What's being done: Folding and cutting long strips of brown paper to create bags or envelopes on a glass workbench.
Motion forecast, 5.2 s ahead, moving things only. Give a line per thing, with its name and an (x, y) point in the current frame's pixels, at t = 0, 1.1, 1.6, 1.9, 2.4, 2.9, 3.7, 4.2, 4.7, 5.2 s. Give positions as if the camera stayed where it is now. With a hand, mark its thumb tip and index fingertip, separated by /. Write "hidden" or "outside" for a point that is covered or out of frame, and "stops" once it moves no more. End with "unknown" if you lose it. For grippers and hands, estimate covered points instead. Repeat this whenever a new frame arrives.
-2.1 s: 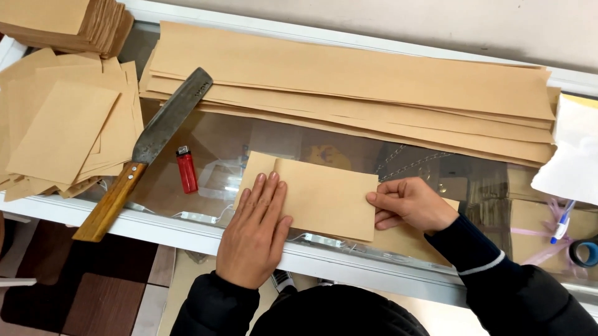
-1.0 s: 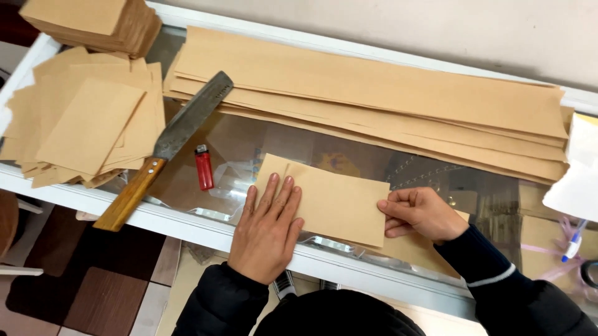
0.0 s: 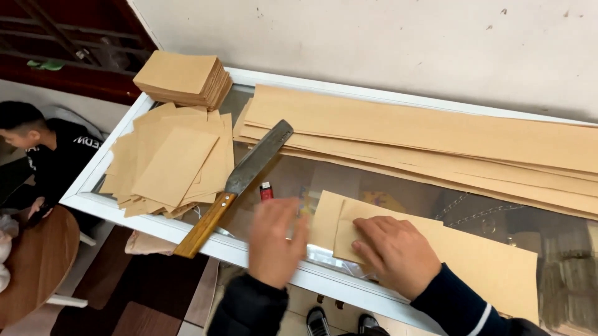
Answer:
red lighter: (266, 193) (343, 201) (346, 193) (341, 220) (335, 254) (306, 230) (297, 229) stops
folded brown paper: (385, 233) (394, 236) (392, 234) (391, 237) (393, 238) (384, 237) (398, 225) (277, 265) (256, 259) (302, 226)
left hand: (308, 219)/(300, 200) (337, 206)/(337, 203) (339, 197)/(336, 192) (336, 228)/(340, 217) (327, 262)/(334, 250) (305, 234)/(296, 210) (309, 234)/(296, 204) (226, 266)/(229, 281) (193, 252)/(206, 252) (216, 219)/(214, 205)
right hand: (355, 243)/(358, 226) (343, 245)/(356, 245) (351, 241)/(357, 241) (354, 243)/(359, 241) (354, 243)/(358, 238) (389, 252)/(404, 207) (424, 225)/(422, 228) (306, 258)/(307, 261) (277, 273)/(274, 276) (308, 238)/(307, 247)

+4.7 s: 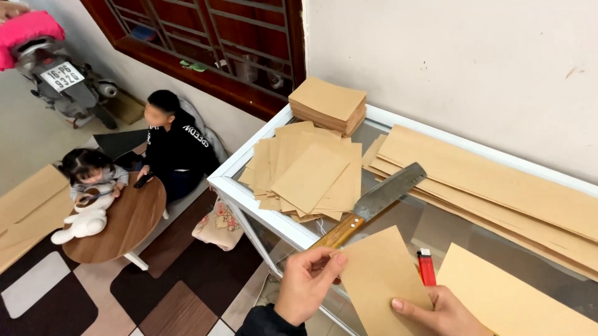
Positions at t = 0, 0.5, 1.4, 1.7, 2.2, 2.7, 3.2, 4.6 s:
wooden-handled knife: (365, 210) (364, 210) (352, 213) (347, 229) (348, 245) (343, 252) (342, 253) (356, 253)
folded brown paper: (385, 285) (432, 269) (478, 245) (481, 249) (489, 260) (497, 260) (494, 262) (480, 275)
left hand: (344, 257)/(348, 262) (369, 234)/(360, 221) (353, 231)/(344, 201) (357, 245)/(337, 225) (358, 264)/(340, 244) (356, 268)/(339, 250) (353, 269)/(339, 250) (371, 272)/(356, 245)
right hand: (395, 306)/(384, 308) (441, 283)/(431, 291) (485, 253)/(473, 260) (487, 256)/(477, 264) (497, 269)/(485, 278) (511, 271)/(496, 276) (509, 273)/(495, 278) (494, 290)/(481, 299)

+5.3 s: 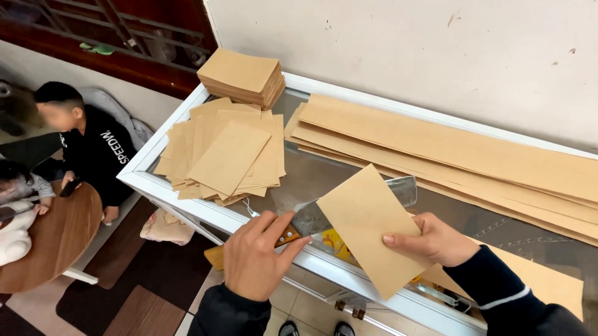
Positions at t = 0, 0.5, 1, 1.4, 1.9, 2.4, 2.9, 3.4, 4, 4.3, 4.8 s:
wooden-handled knife: (308, 220) (284, 227) (297, 221) (298, 229) (293, 226) (315, 227) (291, 224) (296, 194) (299, 199) stops
folded brown paper: (376, 231) (395, 228) (383, 233) (382, 241) (387, 246) (372, 257) (383, 261) (391, 222) (338, 199) (235, 162) (235, 160)
left hand: (308, 239)/(290, 216) (285, 246)/(269, 224) (296, 240)/(279, 215) (298, 248)/(281, 225) (292, 248)/(275, 220) (311, 249)/(295, 221) (285, 242)/(271, 214) (294, 211)/(283, 184) (299, 227)/(276, 186) (214, 188)/(185, 156) (237, 199)/(223, 186)
right hand: (388, 241)/(380, 245) (405, 237)/(398, 247) (396, 245)/(388, 250) (395, 251)/(388, 256) (401, 257)/(392, 262) (387, 264)/(376, 265) (398, 268)/(385, 269) (403, 231)/(390, 236) (344, 217)/(327, 227) (336, 230)/(318, 224) (392, 236)/(379, 223)

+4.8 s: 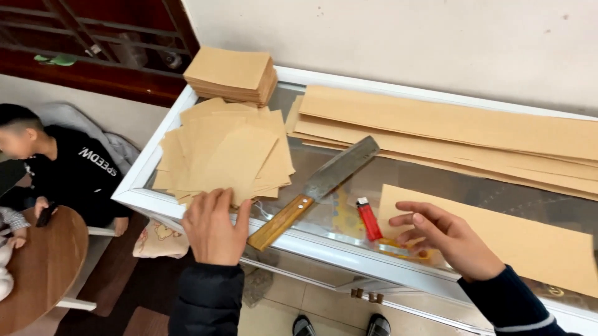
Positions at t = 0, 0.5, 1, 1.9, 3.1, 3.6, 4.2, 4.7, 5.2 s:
red lighter: (368, 219) (362, 212) (335, 210) stops
brown paper strip: (491, 238) (482, 231) (503, 228) (441, 190) (463, 219) (471, 217) (468, 216) stops
left hand: (249, 204)/(231, 192) (387, 245)/(372, 226) (411, 234)/(382, 210) (345, 182)/(340, 185) (494, 262)/(478, 229) (417, 234)/(415, 205) (416, 233)/(410, 203) stops
right hand: (415, 219)/(397, 208) (455, 249)/(457, 200) (455, 244)/(458, 203) (480, 222)/(473, 207) (471, 225)/(482, 235) stops

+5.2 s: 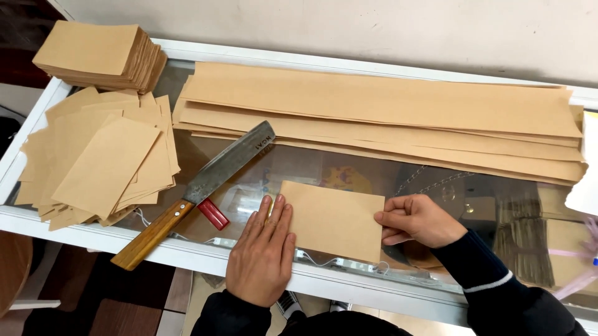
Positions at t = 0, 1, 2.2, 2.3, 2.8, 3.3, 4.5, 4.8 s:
red lighter: (213, 214) (213, 214) (275, 202) (283, 207) (289, 177) (287, 188) (249, 252) (226, 265)
brown paper strip: (331, 221) (344, 216) (343, 214) (344, 214) (343, 215) (343, 215) (340, 218) (333, 226)
left hand: (293, 236)/(289, 203) (308, 243)/(297, 207) (279, 206)/(277, 201) (287, 211)/(286, 204) (286, 181)/(282, 181) (285, 194)/(284, 183) (268, 232)/(262, 207) (280, 231)/(266, 204)
right hand: (376, 216)/(388, 225) (318, 227)/(316, 210) (307, 245)/(305, 214) (307, 245)/(305, 215) (305, 243)/(304, 216) (307, 245)/(305, 216) (348, 236)/(371, 188) (360, 222)/(368, 216)

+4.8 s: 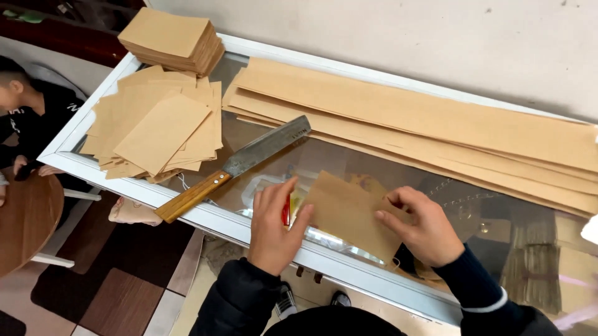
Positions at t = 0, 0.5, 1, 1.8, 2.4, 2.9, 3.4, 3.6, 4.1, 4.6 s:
wooden-handled knife: (235, 167) (235, 167) (229, 168) (258, 191) (304, 194) (309, 193) (277, 197) (307, 194) (272, 198) (308, 196)
brown paper strip: (353, 217) (346, 222) (373, 211) (403, 200) (372, 208) (373, 212) (396, 206) (370, 212) (398, 212) (367, 218)
left hand: (308, 208)/(299, 183) (297, 199)/(299, 203) (230, 187)/(213, 164) (257, 211)/(241, 189) (303, 213)/(286, 192) (306, 211)/(290, 188) (278, 216)/(262, 191) (305, 214)/(288, 189) (274, 217)/(258, 191) (307, 214)/(290, 188)
right hand: (378, 216)/(387, 212) (352, 233)/(356, 237) (386, 212)/(376, 220) (416, 201)/(407, 210) (384, 211)/(377, 215) (387, 215)/(379, 219) (408, 210)/(402, 216) (384, 215)/(374, 219) (411, 215)/(402, 220) (382, 219)/(373, 224)

